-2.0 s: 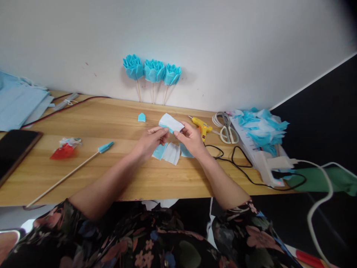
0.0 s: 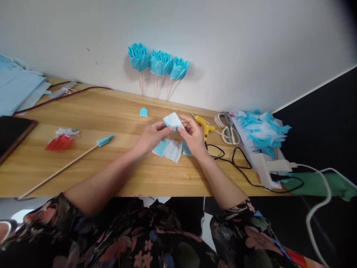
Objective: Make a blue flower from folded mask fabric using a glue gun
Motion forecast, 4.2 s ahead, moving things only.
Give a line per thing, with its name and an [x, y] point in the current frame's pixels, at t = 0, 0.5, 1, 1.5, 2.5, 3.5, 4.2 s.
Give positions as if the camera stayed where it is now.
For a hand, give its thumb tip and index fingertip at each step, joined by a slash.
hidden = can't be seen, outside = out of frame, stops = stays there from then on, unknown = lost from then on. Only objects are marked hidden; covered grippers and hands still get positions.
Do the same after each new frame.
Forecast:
blue and white mask fabric piece: [173, 121] [172, 122] [178, 122] [178, 127] [177, 134] [174, 133] [175, 129]
left hand: [174, 128]/[172, 131] [171, 127]/[169, 128] [173, 127]/[173, 121] [176, 131]/[169, 139] [177, 130]/[171, 139] [175, 124]/[167, 137] [172, 122]/[164, 136]
right hand: [177, 128]/[178, 118] [173, 131]/[171, 120] [176, 128]/[177, 123] [178, 128]/[177, 126] [180, 133]/[177, 131] [185, 126]/[174, 129] [177, 128]/[176, 130]

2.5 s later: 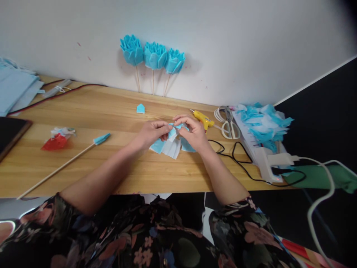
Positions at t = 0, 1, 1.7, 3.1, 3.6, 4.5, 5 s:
blue and white mask fabric piece: [175, 130] [171, 129] [172, 125] [172, 125] [171, 124] [173, 126] [167, 118]
left hand: [175, 126]/[168, 135] [171, 120]/[164, 134] [168, 118]/[161, 132] [172, 124]/[167, 128] [173, 124]/[167, 126] [173, 126]/[169, 129] [167, 118]/[161, 122]
right hand: [178, 129]/[174, 127] [182, 121]/[172, 125] [174, 124]/[173, 126] [174, 125]/[175, 129] [172, 126]/[172, 129] [173, 126]/[177, 132] [206, 112]/[204, 117]

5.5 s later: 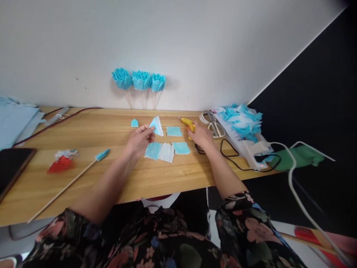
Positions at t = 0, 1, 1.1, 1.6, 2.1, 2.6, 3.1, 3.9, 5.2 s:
blue and white mask fabric piece: [156, 127] [155, 126] [154, 125] [154, 126] [156, 128] [156, 127] [154, 126] [152, 124] [150, 122]
yellow hot glue gun: [190, 124] [187, 116] [185, 116] [181, 120] [180, 120] [180, 120] [179, 121] [178, 124] [175, 126]
left hand: [156, 127]/[150, 131] [155, 125]/[149, 131] [155, 125]/[149, 130] [154, 126]/[148, 130] [156, 127]/[150, 132] [157, 127]/[150, 132] [154, 126]/[147, 131] [151, 124]/[145, 130] [150, 123]/[143, 128]
right hand: [187, 131]/[192, 124] [187, 123]/[183, 123] [185, 125]/[181, 127] [183, 124]/[176, 133] [182, 125]/[179, 134] [181, 126]/[178, 135] [180, 126]/[179, 136] [178, 129]/[180, 138] [176, 132]/[179, 141]

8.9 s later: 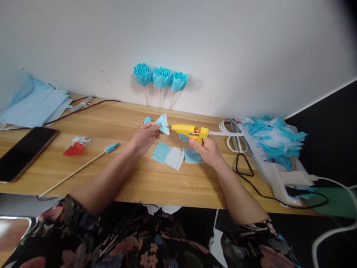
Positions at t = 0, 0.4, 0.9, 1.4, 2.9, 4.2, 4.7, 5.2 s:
blue and white mask fabric piece: [163, 124] [162, 123] [162, 122] [164, 123] [171, 130] [169, 126] [173, 129] [173, 128]
yellow hot glue gun: [192, 132] [189, 135] [217, 120] [208, 127] [202, 128] stops
left hand: [162, 124]/[158, 128] [161, 123]/[158, 127] [162, 123]/[156, 128] [163, 124]/[157, 128] [172, 130]/[164, 133] [169, 126]/[162, 131] [173, 133]/[169, 132] [172, 130]/[168, 130]
right hand: [189, 140]/[192, 147] [187, 143]/[187, 145] [219, 119]/[212, 120] [208, 126]/[206, 128] [196, 131]/[194, 141] [177, 133]/[170, 130] [173, 136]/[174, 138] [175, 135]/[176, 138]

